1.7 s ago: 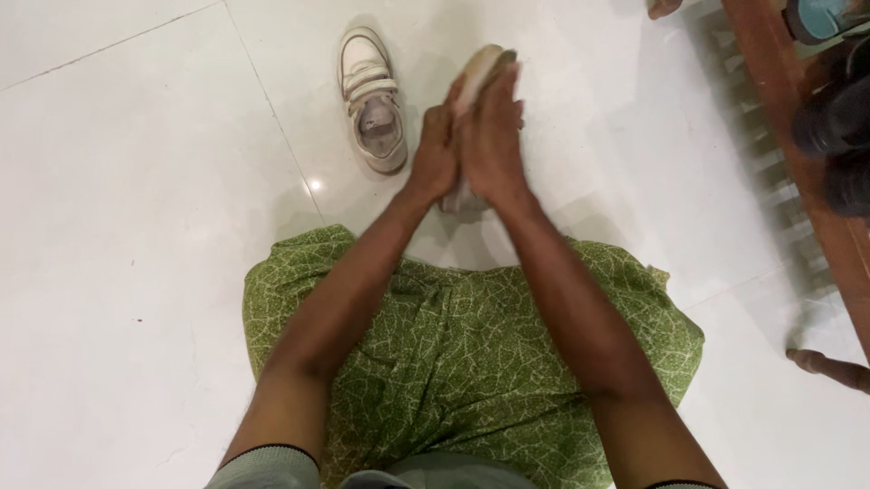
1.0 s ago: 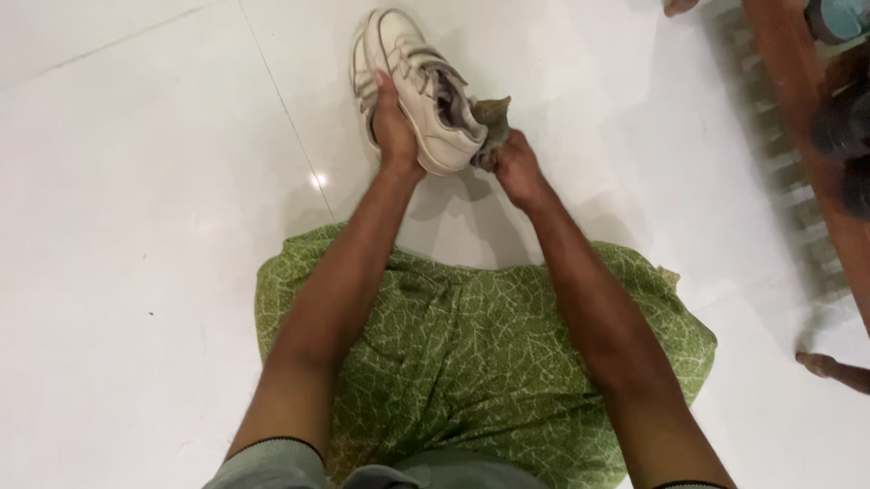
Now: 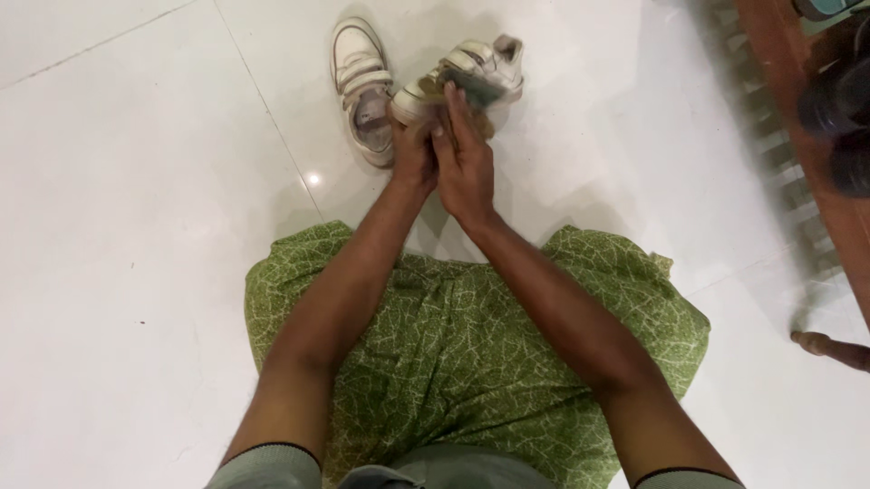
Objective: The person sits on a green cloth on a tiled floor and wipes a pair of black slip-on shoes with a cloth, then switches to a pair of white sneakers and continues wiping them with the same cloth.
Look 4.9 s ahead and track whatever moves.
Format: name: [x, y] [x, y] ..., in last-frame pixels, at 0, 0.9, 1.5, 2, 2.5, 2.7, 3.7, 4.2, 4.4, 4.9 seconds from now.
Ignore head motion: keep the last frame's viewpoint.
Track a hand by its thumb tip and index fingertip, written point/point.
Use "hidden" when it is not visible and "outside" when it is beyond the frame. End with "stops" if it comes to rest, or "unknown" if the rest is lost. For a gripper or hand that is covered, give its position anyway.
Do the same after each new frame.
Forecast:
white velcro sneaker: [459, 84] [464, 99] [474, 109] [479, 110] [494, 135] [463, 111] [421, 80] [470, 106] [471, 119] [429, 77]
brown and grey wiping cloth: [468, 95] [487, 69] [503, 77] [510, 69] [505, 78] [522, 78] [467, 66] [516, 88] [506, 87] [497, 142]
left hand: [436, 117]/[425, 91] [473, 147]/[455, 90] [467, 168]/[477, 108] [460, 172]/[476, 128] [466, 186]/[485, 134] [429, 141]/[421, 68] [383, 72]/[429, 63] [443, 96]/[480, 100] [442, 101]/[488, 110] [416, 75]/[432, 62]
right hand: [446, 124]/[452, 93] [484, 96]/[487, 68] [499, 92]/[499, 61] [517, 96]/[528, 48] [529, 74]/[519, 72] [545, 62]/[523, 58] [451, 104]/[461, 73] [540, 70]/[513, 33] [527, 58]/[506, 21] [530, 88]/[502, 94]

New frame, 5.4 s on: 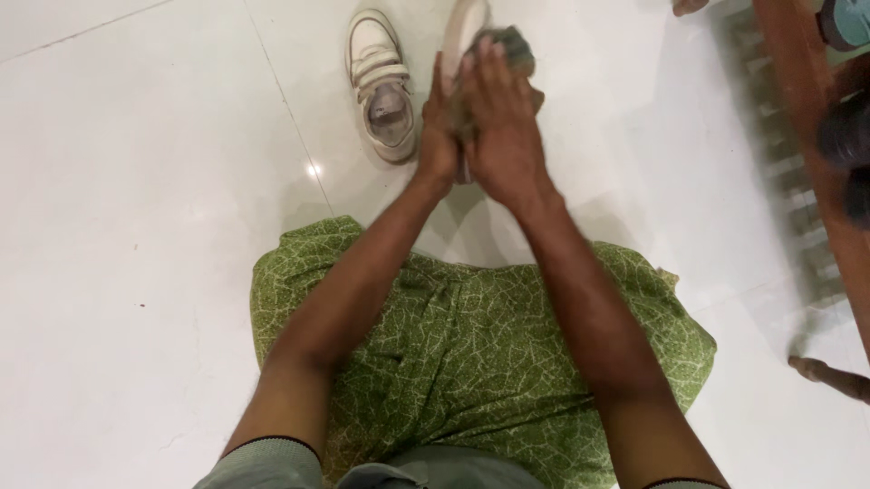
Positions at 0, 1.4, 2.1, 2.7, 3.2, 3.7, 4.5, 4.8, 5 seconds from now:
white velcro sneaker: [466, 84] [473, 69] [481, 102] [466, 125] [494, 160] [454, 115] [499, 131] [458, 94] [453, 101]
brown and grey wiping cloth: [498, 65] [553, 121] [502, 117] [527, 121] [524, 95] [511, 72] [488, 33] [478, 95] [481, 122]
left hand: [452, 82]/[442, 54] [450, 85]/[427, 58] [467, 132]/[436, 106] [412, 91]/[453, 88] [467, 101]/[512, 129] [405, 74]/[448, 77] [476, 93]/[472, 59] [420, 65]/[440, 48] [407, 59]/[444, 48]
right hand: [465, 115]/[474, 53] [526, 113]/[532, 102] [486, 128]/[502, 101] [540, 90]/[513, 101] [540, 74]/[530, 56] [497, 133]/[483, 113] [495, 24]/[498, 13] [447, 149]/[446, 106] [487, 187]/[470, 176]

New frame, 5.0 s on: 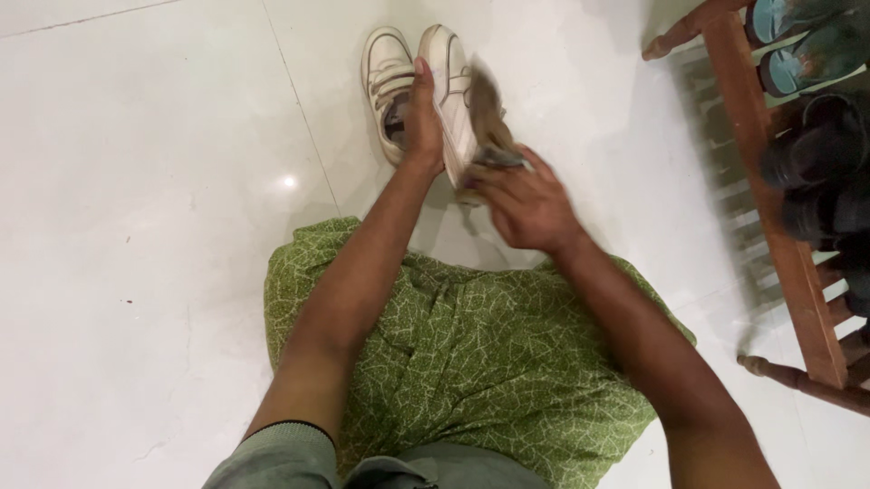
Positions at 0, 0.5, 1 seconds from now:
white velcro sneaker: [455, 109] [492, 158] [432, 99]
brown and grey wiping cloth: [489, 128] [552, 68] [494, 148]
left hand: [418, 64]/[447, 59] [475, 103]/[517, 134] [383, 56]/[449, 61]
right hand: [492, 188]/[476, 178] [561, 91]/[543, 77] [479, 156]/[515, 114]

